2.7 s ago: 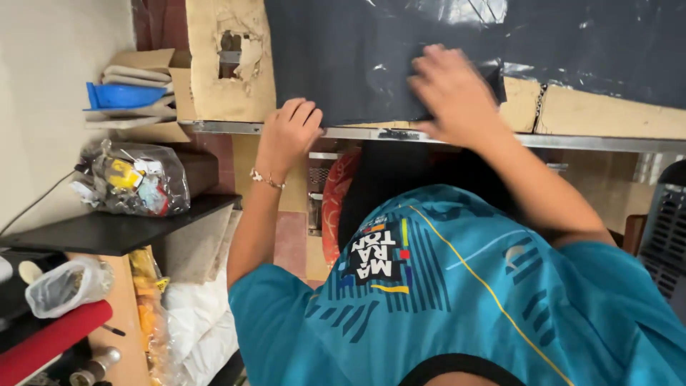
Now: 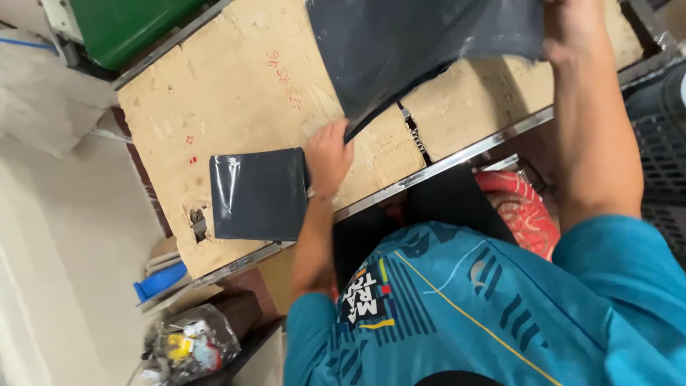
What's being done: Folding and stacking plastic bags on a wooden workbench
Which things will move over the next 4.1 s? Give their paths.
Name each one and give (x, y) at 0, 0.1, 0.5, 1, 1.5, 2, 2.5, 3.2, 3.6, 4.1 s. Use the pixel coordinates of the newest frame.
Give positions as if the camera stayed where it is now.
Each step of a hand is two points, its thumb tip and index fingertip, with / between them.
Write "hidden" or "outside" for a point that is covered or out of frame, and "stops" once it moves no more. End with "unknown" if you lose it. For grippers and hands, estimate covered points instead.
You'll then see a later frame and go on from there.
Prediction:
dark gray plastic bag: (418, 43) (421, 66) (400, 173) (372, 59) (370, 57) (350, 49) (393, 105) (396, 109) (435, 119) (460, 96)
left hand: (343, 140)/(347, 124) (338, 187)/(337, 178) (324, 339)/(335, 298) (297, 86)/(301, 89) (314, 94)/(292, 79) (342, 96)/(340, 82) (283, 84)/(301, 75) (372, 178)/(360, 177) (419, 106)/(417, 131) (420, 77)/(401, 72)

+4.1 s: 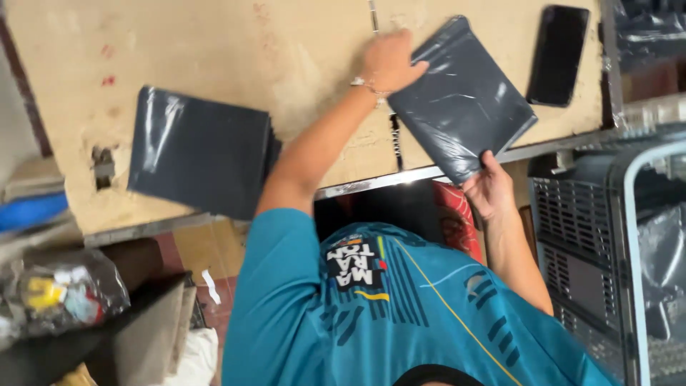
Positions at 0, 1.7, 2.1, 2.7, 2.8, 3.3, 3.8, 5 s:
dark gray plastic bag: (200, 152) (213, 190) (223, 176) (255, 206) (296, 191) hidden hidden hidden
dark gray plastic bag: (463, 100) (179, 186) (200, 171) (282, 210) (359, 210) (607, 299) (626, 359) outside
left hand: (425, 63)/(407, 50) (123, 173)/(120, 152) unknown
right hand: (485, 151)/(470, 150) (248, 188)/(258, 121) (251, 179)/(258, 157) (298, 201)/(290, 166) (360, 200)/(362, 170) outside outside outside

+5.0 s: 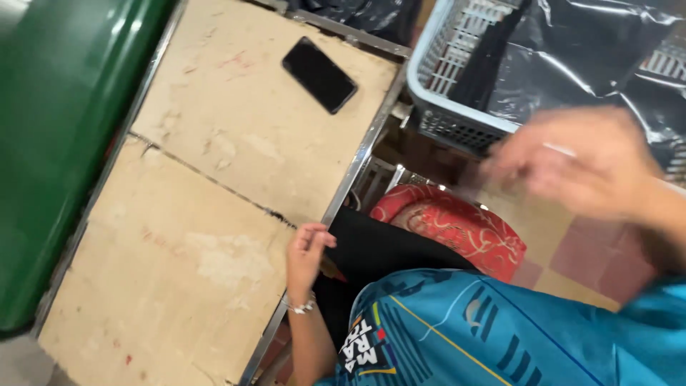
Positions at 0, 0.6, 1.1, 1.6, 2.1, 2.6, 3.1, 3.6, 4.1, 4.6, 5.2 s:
dark gray plastic bag: hidden hidden hidden hidden hidden hidden hidden hidden (60, 262) (190, 301) (197, 307)
dark gray plastic bag: hidden hidden hidden hidden hidden hidden hidden hidden (179, 106) (213, 144) (213, 144)
left hand: (321, 232)/(324, 230) (220, 257)/(219, 255) (215, 262)/(219, 262) (216, 265)/(219, 265) (216, 265)/(220, 266) (221, 262)/(223, 262) (206, 259)/(208, 258) (66, 243)/(90, 224) (73, 291)/(85, 285) outside/(278, 377) (151, 301)/(146, 297)
right hand: (542, 167)/(512, 161) outside outside outside outside outside outside (157, 97)/(158, 113) (187, 113)/(192, 120) (271, 264)/(263, 241) (263, 272)/(250, 270)

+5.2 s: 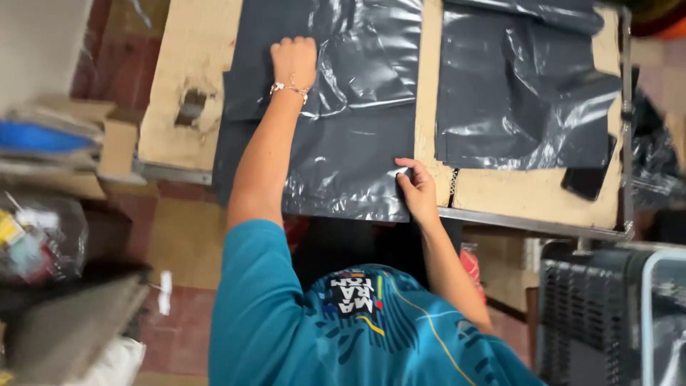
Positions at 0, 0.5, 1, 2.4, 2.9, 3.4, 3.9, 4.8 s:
dark gray plastic bag: (327, 113) (314, 118) (294, 113) (370, 144) (368, 83) (375, 73) (372, 66) (362, 120)
left hand: (304, 56)/(308, 49) (303, 177)/(300, 176) (329, 167)/(317, 154) (189, 269)/(224, 255) (273, 39)/(272, 37) (282, 65)/(269, 64) (298, 35)/(325, 46) (289, 157)/(288, 157)
right hand: (401, 174)/(398, 160) (399, 159)/(387, 158) (403, 154)/(381, 157) (483, 255)/(475, 228) (424, 18)/(432, 19) (429, 2)/outside unknown

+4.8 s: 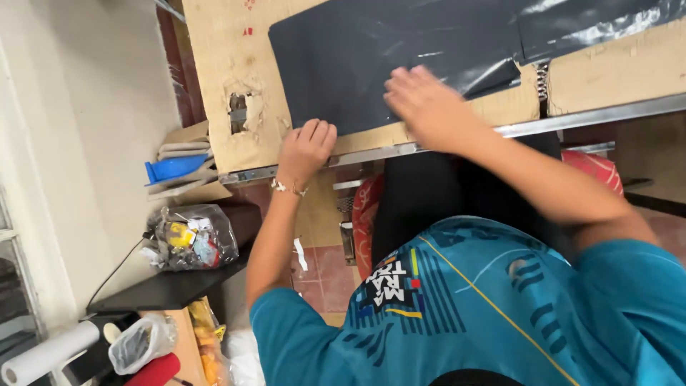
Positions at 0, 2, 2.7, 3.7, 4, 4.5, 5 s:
dark gray plastic bag: (391, 59) (313, 77) stops
dark gray plastic bag: (600, 21) outside outside outside outside outside outside
left hand: (332, 131)/(331, 132) outside outside outside outside outside outside
right hand: (414, 118)/(391, 92) outside (580, 15)/(583, 1) outside outside outside unknown

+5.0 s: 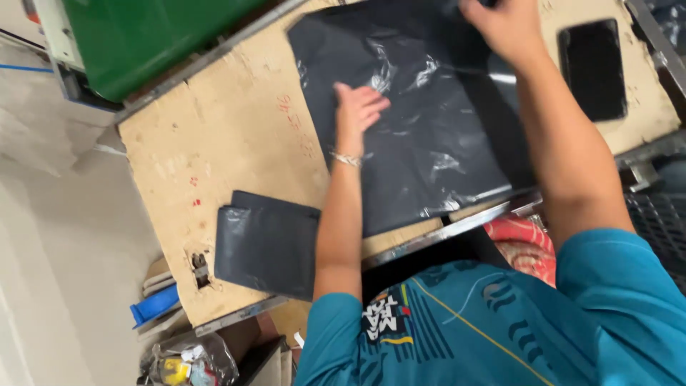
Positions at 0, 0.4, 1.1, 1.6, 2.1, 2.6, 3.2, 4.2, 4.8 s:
dark gray plastic bag: (268, 246) (268, 246) (268, 246) (268, 246) (268, 246) (268, 246) (254, 287) (269, 255) (294, 287)
dark gray plastic bag: (418, 118) (428, 157) (429, 180) (491, 178) (509, 165) (408, 253) (345, 257) (262, 252) (298, 279)
left hand: (342, 91)/(375, 92) (312, 128)/(315, 118) (376, 245)/(378, 254) (441, 132)/(446, 180) (451, 134)/(452, 125) (322, 307)/(315, 308) (198, 282)/(200, 289) (257, 236)/(217, 233) (265, 256)/(244, 251)

